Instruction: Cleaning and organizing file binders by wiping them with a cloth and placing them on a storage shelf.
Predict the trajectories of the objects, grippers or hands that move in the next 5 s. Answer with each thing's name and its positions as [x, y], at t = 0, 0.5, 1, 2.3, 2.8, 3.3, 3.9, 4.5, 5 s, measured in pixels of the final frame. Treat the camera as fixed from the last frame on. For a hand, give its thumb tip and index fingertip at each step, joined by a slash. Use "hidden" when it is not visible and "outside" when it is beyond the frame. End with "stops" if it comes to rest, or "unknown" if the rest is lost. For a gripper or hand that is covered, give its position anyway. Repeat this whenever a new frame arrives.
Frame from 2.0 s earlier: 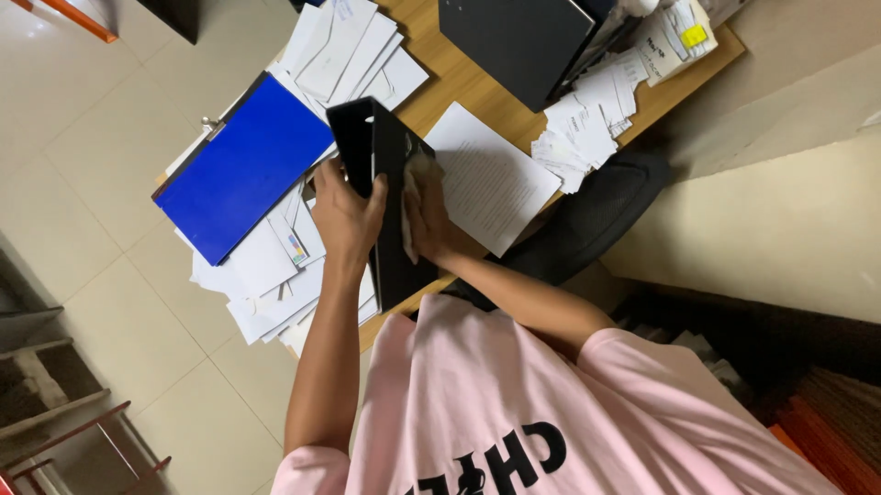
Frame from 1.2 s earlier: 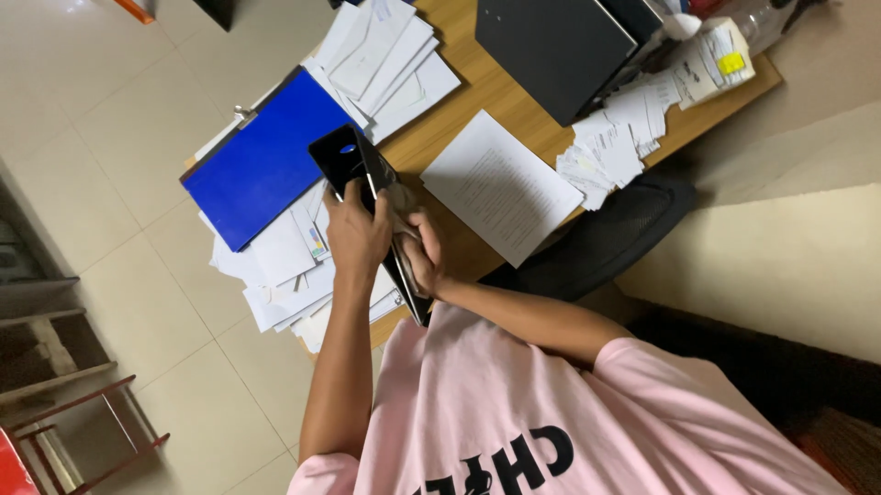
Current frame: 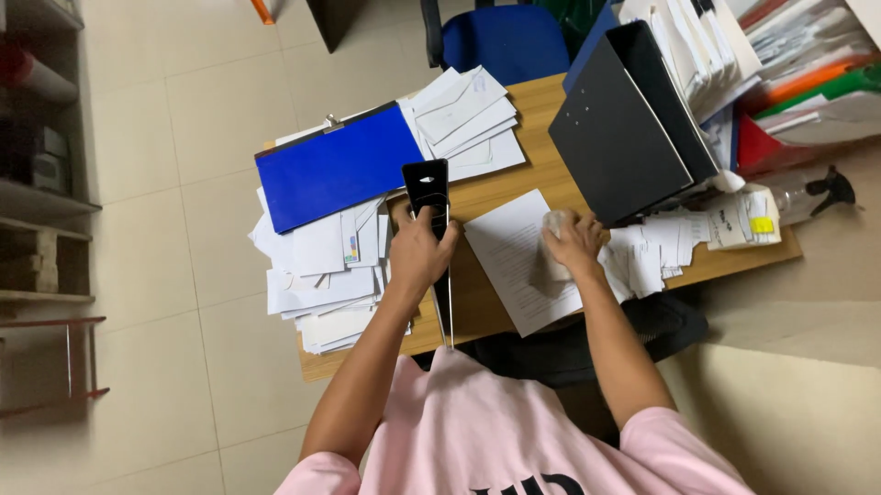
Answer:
black lever arch binder: [432, 234] [477, 277] [482, 338] [149, 450] outside outside outside outside outside
beige wiping cloth: [556, 247] [573, 275] [573, 275] [573, 275] hidden hidden hidden hidden hidden
left hand: [454, 223]/[433, 207] [482, 284]/[466, 283] [484, 350]/[471, 344] outside/[101, 466] outside outside outside outside outside
right hand: [543, 231]/[570, 208] [509, 258]/[526, 204] [535, 344]/[523, 276] [209, 409]/[186, 429] [17, 333]/outside outside outside outside outside

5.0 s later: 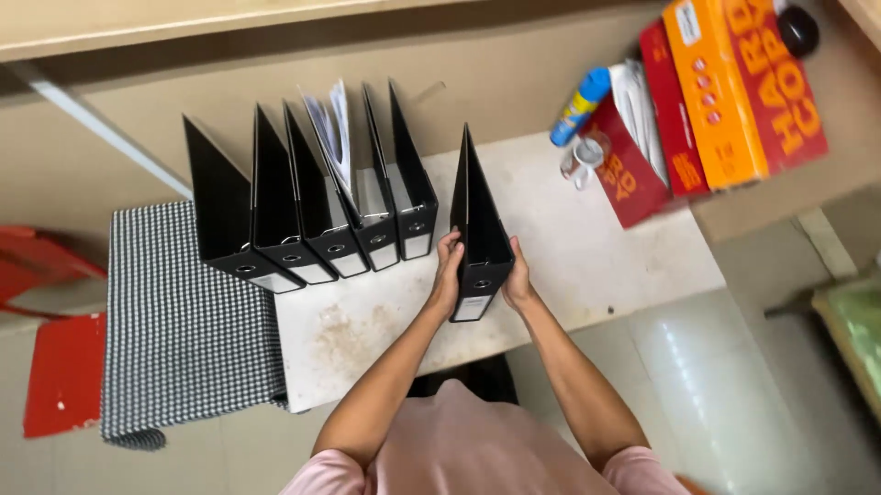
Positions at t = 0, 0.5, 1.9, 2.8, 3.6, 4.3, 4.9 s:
black lever arch binder: [479, 241] [468, 210] [453, 177] [443, 170] [450, 169] [448, 169] [444, 174]
black lever arch binder: [227, 220] [227, 220] [227, 220] [245, 194] [241, 183] [238, 198] [238, 198]
left hand: [458, 244]/[459, 232] [463, 219]/[459, 208] [389, 256]/[374, 245] [246, 172]/[212, 158] [229, 165]/[213, 154] [367, 223]/[366, 215] [409, 218]/[416, 207]
right hand: [514, 236]/[485, 232] [499, 211]/[485, 190] [478, 167]/[473, 161] [455, 153]/[454, 132] [454, 155]/[459, 141] [464, 164]/[464, 169] [463, 170]/[465, 155]

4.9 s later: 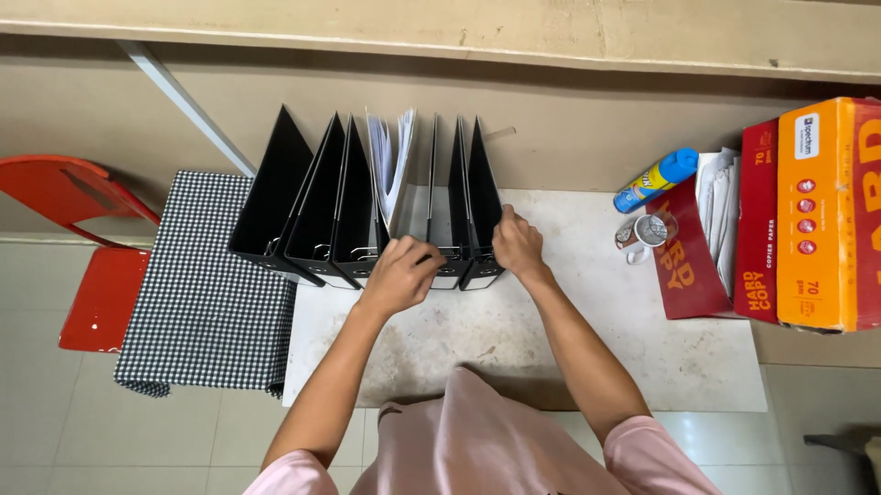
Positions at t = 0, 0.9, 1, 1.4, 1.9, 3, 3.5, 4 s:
left hand: [432, 272]/[442, 264] [447, 310]/[446, 284] [433, 328]/[423, 305] [326, 440]/[308, 430] outside outside outside outside
right hand: [500, 225]/[507, 209] [512, 260]/[505, 261] [494, 285]/[489, 283] [355, 382]/[354, 364] outside outside outside outside

